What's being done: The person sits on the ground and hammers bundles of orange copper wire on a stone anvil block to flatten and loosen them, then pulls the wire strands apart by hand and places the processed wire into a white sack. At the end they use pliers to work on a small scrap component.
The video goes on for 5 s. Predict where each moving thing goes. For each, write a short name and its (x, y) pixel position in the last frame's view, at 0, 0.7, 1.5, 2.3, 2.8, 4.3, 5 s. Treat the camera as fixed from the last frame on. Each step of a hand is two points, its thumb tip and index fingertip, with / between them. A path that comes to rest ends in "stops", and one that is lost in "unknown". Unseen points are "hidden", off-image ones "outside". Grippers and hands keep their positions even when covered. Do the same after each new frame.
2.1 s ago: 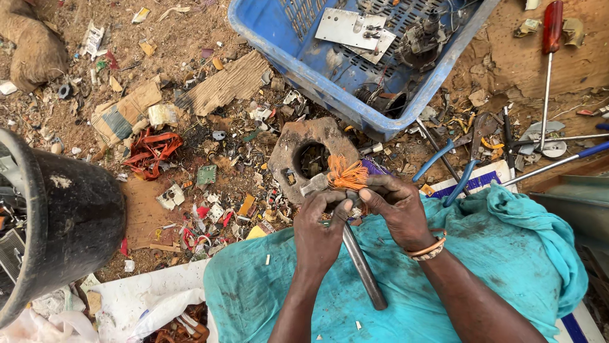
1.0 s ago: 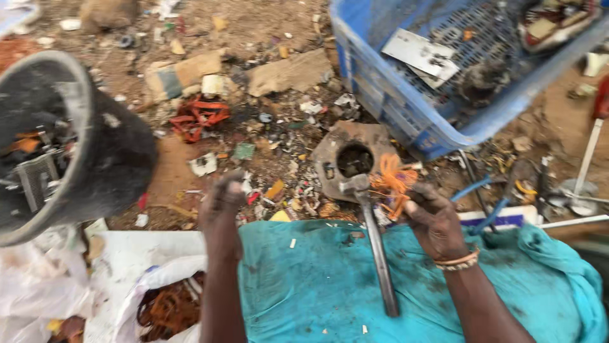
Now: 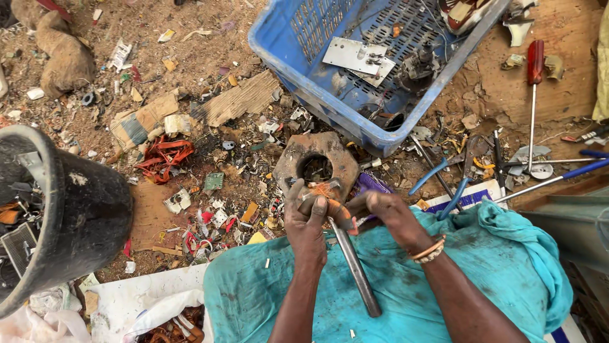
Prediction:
orange copper wire bundle: (328, 200) (324, 195) (321, 196) (316, 199) (321, 200) (268, 198) (281, 191)
left hand: (323, 201)/(304, 179) (321, 195)/(310, 180) (316, 195)/(306, 185) (316, 192)/(322, 185) (319, 196)/(327, 191) (269, 201)/(258, 193) (284, 183)/(278, 171)
right hand: (365, 197)/(347, 205) (349, 214)/(344, 203) (348, 221)/(340, 208) (352, 209)/(359, 185) (352, 216)/(350, 226) (317, 179)/(324, 175) (279, 154)/(282, 132)

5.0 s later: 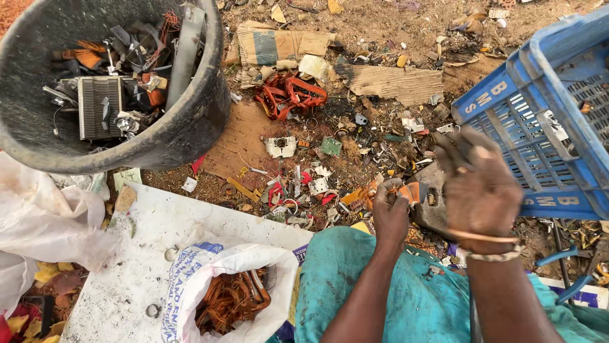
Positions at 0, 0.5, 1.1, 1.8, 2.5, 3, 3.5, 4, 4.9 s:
steel hammer: (474, 310) (474, 310) (476, 258) (475, 251) (475, 248) (480, 250) (485, 256) (498, 256) (477, 255)
orange copper wire bundle: (395, 194) (410, 201) (403, 209) stops
left hand: (406, 189)/(402, 173) (426, 204)/(423, 183) (406, 219)/(400, 200) (412, 218)/(405, 206) (400, 220)/(409, 210) (402, 225)/(408, 210) (402, 223)/(404, 211) (399, 224)/(401, 216) (410, 227)/(405, 206)
right hand: (478, 168)/(486, 147) (484, 269)/(499, 259) (458, 281)/(456, 274) (459, 285)/(479, 258) (466, 291)/(483, 262) (464, 287)/(483, 258) (468, 298)/(488, 269) (480, 298)/(502, 272) (464, 287)/(474, 264)

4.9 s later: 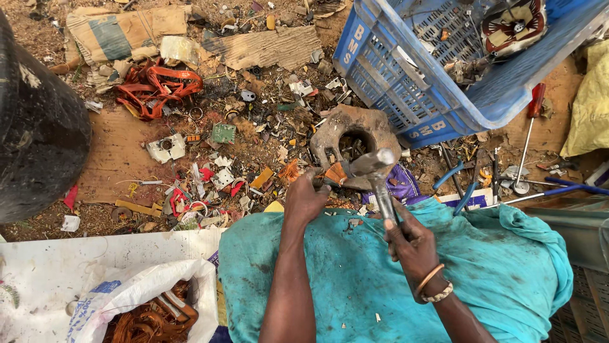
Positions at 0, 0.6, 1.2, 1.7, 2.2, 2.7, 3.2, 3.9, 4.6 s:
steel hammer: (383, 197) (387, 181) stops
orange copper wire bundle: (323, 174) (338, 178) (338, 174) (335, 174) (336, 176) (336, 172) (333, 175) (334, 175) (338, 172)
left hand: (329, 188)/(321, 170) (342, 183)/(338, 173) (349, 178)/(345, 169) (352, 178)/(348, 173) (331, 165)/(325, 165) (337, 167)/(329, 161) (346, 174)/(329, 150) (337, 170)/(316, 148) (350, 182)/(329, 150)
right hand: (387, 226)/(392, 202) (374, 193)/(378, 180) (383, 197)/(377, 188) (365, 184)/(365, 176) (354, 188)/(354, 182) (351, 189)/(359, 184) (353, 190)/(352, 192) (357, 196)/(355, 198) (358, 194)/(356, 192)

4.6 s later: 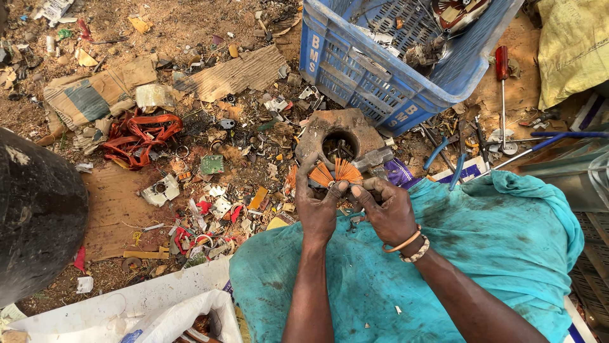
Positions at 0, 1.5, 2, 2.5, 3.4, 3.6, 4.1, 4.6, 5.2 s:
orange copper wire bundle: (329, 174) (306, 171) (305, 166) (311, 161) (323, 181) (326, 183) (315, 177) (290, 180) (328, 171)
left hand: (343, 182)/(316, 156) (313, 169)/(300, 157) (309, 165)/(294, 153) (306, 163)/(297, 148) (328, 171)/(317, 154) (330, 174)/(320, 155) (307, 173)/(298, 153) (340, 171)/(320, 150) (345, 185)/(343, 166)
right hand: (354, 191)/(352, 190) (358, 219)/(353, 206) (387, 159)/(371, 161) (341, 149)/(341, 138) (344, 205)/(348, 192) (347, 197)/(353, 176) (398, 169)/(382, 165) (275, 177)/(275, 125) (357, 176)/(353, 170)

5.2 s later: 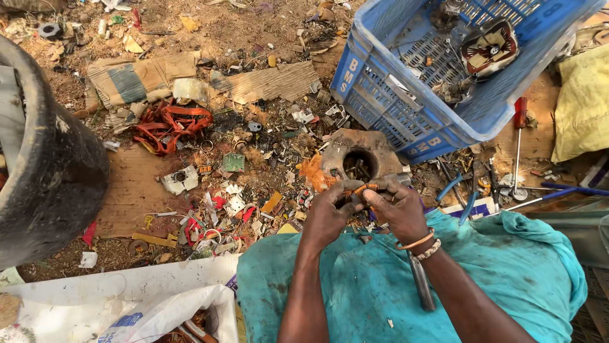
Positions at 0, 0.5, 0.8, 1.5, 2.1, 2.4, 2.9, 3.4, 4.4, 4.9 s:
orange copper wire bundle: (343, 187) (350, 196) (353, 198) (332, 180) (355, 201) (356, 205) (353, 204) (339, 203) (339, 213) (350, 191)
left hand: (358, 204)/(359, 184) (351, 198)/(343, 177) (352, 202)/(350, 179) (336, 182)/(336, 168) (352, 191)/(353, 181) (357, 198)/(358, 189) (355, 197)/(356, 190) (340, 192)/(342, 188) (336, 191)/(340, 190) (361, 211)/(340, 179)
right hand: (371, 196)/(367, 190) (374, 216)/(373, 198) (369, 199)/(364, 190) (349, 211)/(343, 138) (367, 213)/(374, 190) (362, 222)/(372, 196) (362, 216)/(373, 196) (356, 229)/(363, 226) (354, 225)/(350, 214) (370, 208)/(375, 187)

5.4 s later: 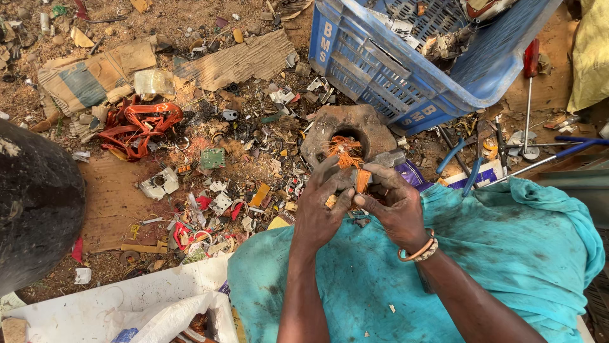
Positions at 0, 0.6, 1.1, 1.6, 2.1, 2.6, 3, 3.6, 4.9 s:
orange copper wire bundle: (349, 170) (352, 174) (351, 175) (354, 184) (363, 189) (356, 190) (347, 188) (356, 200) (356, 199)
left hand: (351, 190)/(348, 183) (355, 190)/(350, 190) (356, 195)/(352, 191) (325, 183)/(319, 182) (352, 190)/(347, 160) (347, 194)/(345, 184) (340, 187)/(338, 176) (364, 213)/(355, 195) (357, 206)/(353, 196)
right hand: (359, 198)/(365, 167) (366, 204)/(373, 175) (365, 204)/(373, 176) (372, 204)/(379, 177) (383, 202)/(382, 177) (376, 194)/(373, 182) (370, 180)/(367, 168) (371, 196)/(371, 184) (378, 188)/(372, 178)

